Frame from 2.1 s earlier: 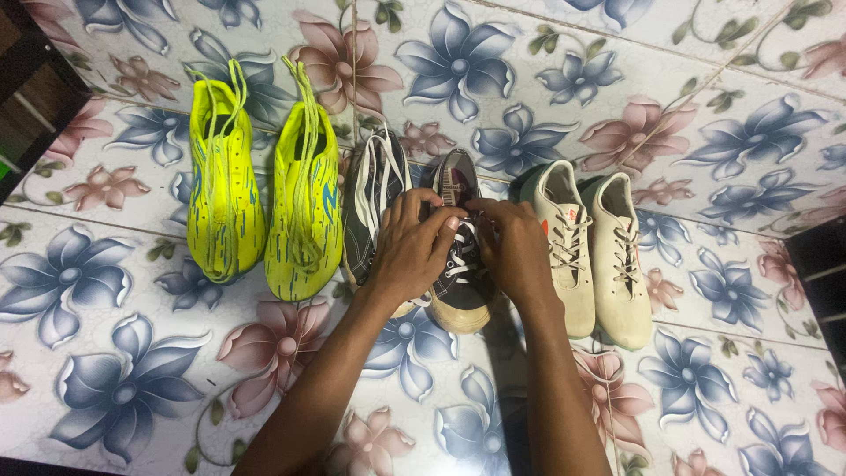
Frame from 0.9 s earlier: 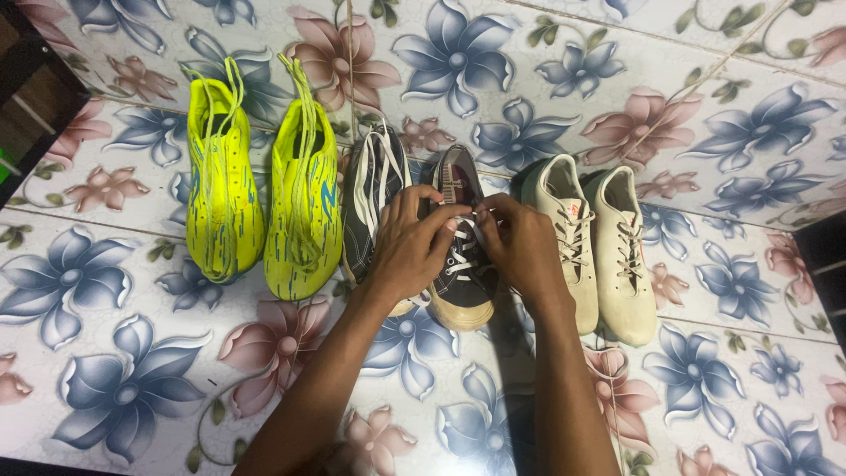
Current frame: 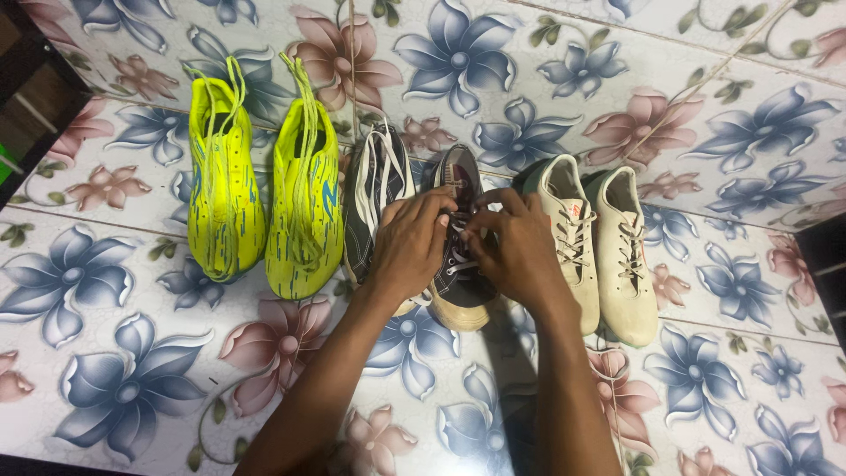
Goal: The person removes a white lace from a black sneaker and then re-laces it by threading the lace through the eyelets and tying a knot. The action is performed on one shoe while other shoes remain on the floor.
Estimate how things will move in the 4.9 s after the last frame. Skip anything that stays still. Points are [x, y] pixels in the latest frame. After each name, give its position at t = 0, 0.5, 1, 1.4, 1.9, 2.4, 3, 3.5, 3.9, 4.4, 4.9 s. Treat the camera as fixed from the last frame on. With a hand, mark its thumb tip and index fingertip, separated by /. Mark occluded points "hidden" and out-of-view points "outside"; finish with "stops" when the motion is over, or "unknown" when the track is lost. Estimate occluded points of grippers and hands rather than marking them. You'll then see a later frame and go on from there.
black canvas sneaker: [459, 241] [462, 246] [468, 247] [470, 250] [468, 255] [473, 242] [469, 240] stops
white shoelace: [459, 243] [462, 248] [490, 227] [563, 246] [594, 257] [539, 280] [503, 269] [485, 258] [485, 268] [478, 256] [483, 250]
left hand: [442, 218]/[450, 205] [445, 221]/[449, 210] [448, 217]/[449, 208] [452, 223]/[454, 215] [468, 236]/[452, 215] [486, 200]/[477, 188] [473, 214]/[472, 183] [468, 234]/[468, 186] [467, 236]/[468, 186] [466, 217]/[458, 183] [469, 216]/[465, 193]
right hand: [470, 240]/[473, 232] [443, 253]/[452, 256] [553, 234]/[518, 212] [710, 198]/[690, 208] outside/[752, 201] [663, 188]/[648, 231] [539, 236]/[531, 233] [500, 224]/[491, 220] [528, 191]/[529, 196] [484, 226]/[485, 231] [487, 212]/[491, 227]

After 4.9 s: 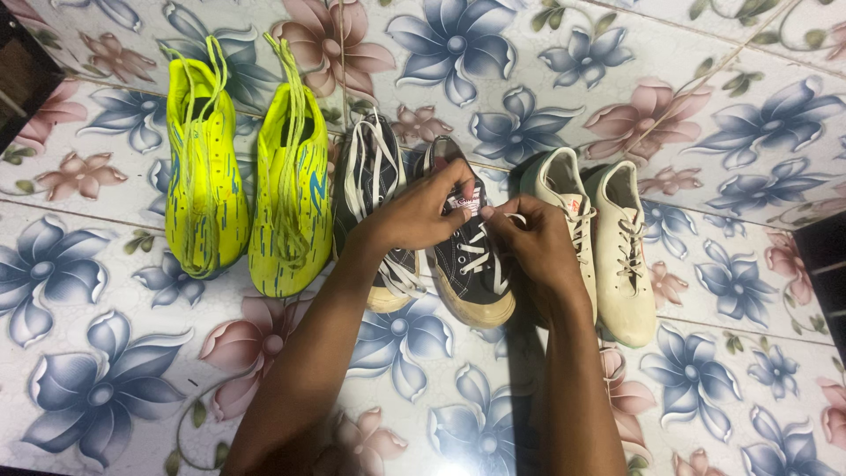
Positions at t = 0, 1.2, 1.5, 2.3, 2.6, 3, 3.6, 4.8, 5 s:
white shoelace: [481, 251] [474, 256] [474, 259] [475, 253] [475, 249] [469, 250] [478, 238] [496, 238] [462, 234]
left hand: [467, 215]/[463, 191] [465, 233]/[458, 221] [465, 237]/[451, 218] [476, 216]/[447, 209] [468, 205]/[481, 191] [458, 196]/[475, 151] [460, 196]/[472, 164] [530, 216]/[536, 194] [455, 203]/[447, 197]
right hand: [486, 212]/[491, 227] [483, 232]/[486, 231] [481, 233]/[482, 230] [481, 236]/[484, 233] [487, 231]/[489, 226] [474, 234]/[471, 218] [508, 188]/[508, 187] [595, 190]/[599, 185] [509, 195]/[499, 191]

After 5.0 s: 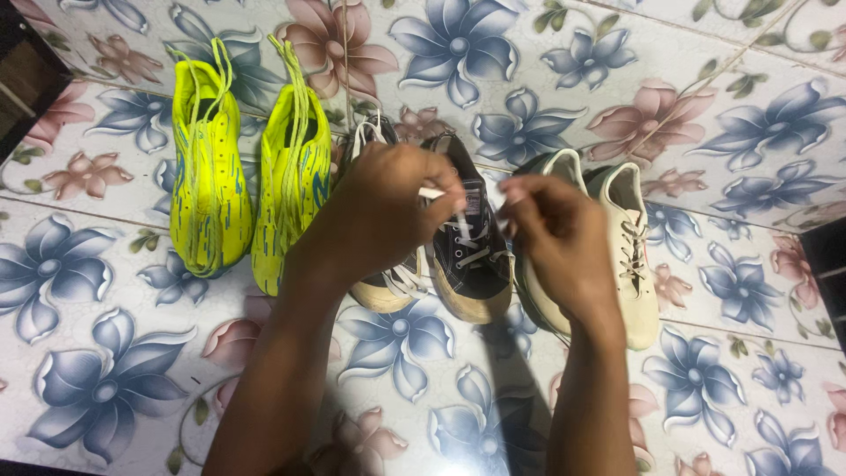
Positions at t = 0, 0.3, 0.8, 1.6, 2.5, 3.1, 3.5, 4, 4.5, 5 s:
white shoelace: [465, 235] [435, 240] [438, 239] [440, 241] [449, 242] [582, 206] [594, 208] [607, 231] [575, 241] [473, 243]
left hand: [458, 205]/[451, 199] [437, 204]/[436, 193] [444, 216]/[437, 212] [445, 214]/[441, 210] [458, 217]/[440, 220] [479, 191]/[462, 189] [464, 206]/[473, 203] [464, 205]/[481, 189] [481, 192]/[469, 205] [477, 199]/[476, 196]
right hand: [511, 198]/[502, 193] [473, 221]/[471, 224] [475, 219]/[465, 222] [471, 220]/[464, 217] [475, 217]/[470, 219] [808, 213]/[780, 228] [825, 224]/[793, 232] outside/[842, 285] [809, 255]/[819, 238] [521, 203]/[523, 191]

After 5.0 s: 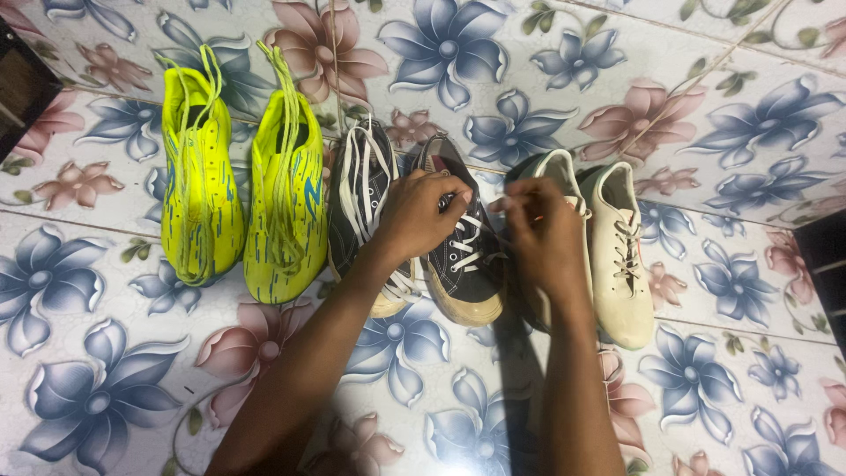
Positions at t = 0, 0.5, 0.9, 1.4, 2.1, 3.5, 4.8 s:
black canvas sneaker: [460, 234] [458, 235] [455, 233] [457, 234] [458, 237] [460, 242] [464, 261]
white shoelace: [465, 242] [461, 236] [455, 195] [454, 219] [476, 165] [464, 235] [466, 256]
left hand: [468, 198]/[467, 195] [470, 200]/[464, 197] [366, 98]/[374, 94] [432, 205]/[411, 191] outside [467, 192]/[480, 158] [471, 205]/[479, 168]
right hand: [512, 201]/[513, 188] [484, 210]/[483, 182] [496, 217]/[477, 186] [490, 209]/[473, 187] [479, 212]/[476, 187] [484, 201]/[488, 196] [505, 171]/[496, 211]

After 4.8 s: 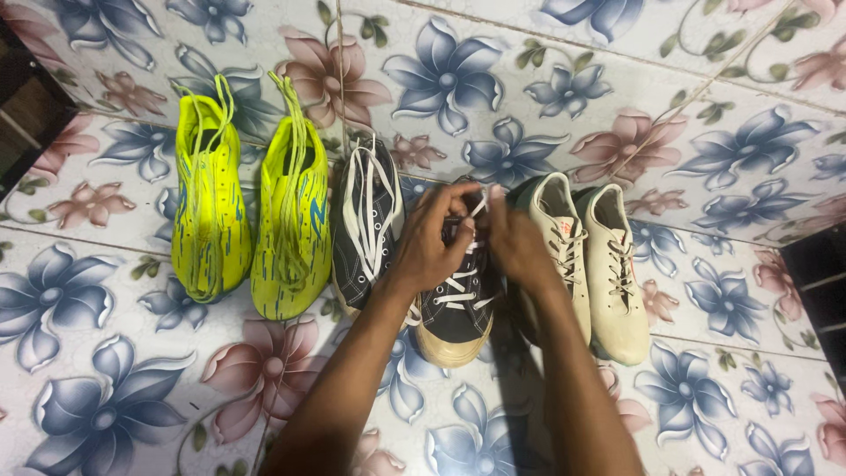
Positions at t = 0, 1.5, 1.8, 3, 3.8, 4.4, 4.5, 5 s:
left hand: [466, 223]/[473, 188] [465, 224]/[471, 221] [466, 224]/[466, 215] [461, 220]/[467, 213] [461, 219]/[466, 213] [455, 219]/[462, 212] [458, 218]/[463, 211] [452, 208]/[456, 197]
right hand: [500, 191]/[493, 228] [519, 112]/[511, 101] [468, 185]/[461, 189] [480, 203]/[475, 201] [479, 209]/[472, 208] [461, 186]/[484, 218] [475, 166]/[486, 218] [467, 205]/[461, 212]

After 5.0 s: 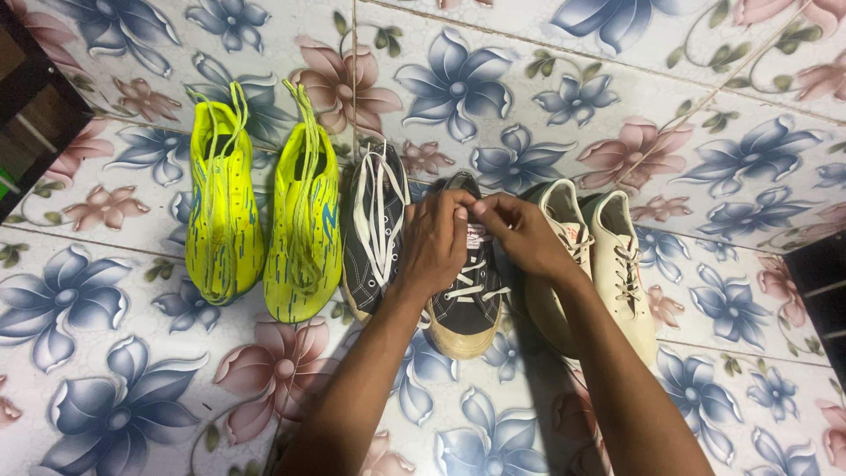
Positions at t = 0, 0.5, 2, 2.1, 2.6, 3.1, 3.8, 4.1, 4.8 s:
white shoelace: [471, 278] [471, 278] [478, 309] [477, 299] [485, 315] [462, 317] [463, 293] [465, 289] [465, 281]
left hand: [463, 210]/[467, 200] [460, 201]/[464, 195] [477, 320]/[485, 329] [473, 309]/[488, 304] [472, 340]/[463, 349] [418, 254]/[407, 223] [441, 289]/[440, 283] stops
right hand: [477, 208]/[470, 214] [509, 334]/[511, 328] [509, 360]/[515, 350] [460, 352]/[464, 343] [509, 328]/[519, 325] [464, 343]/[465, 342] [474, 316]/[480, 305] [470, 310]/[471, 297] [468, 295]/[469, 288]

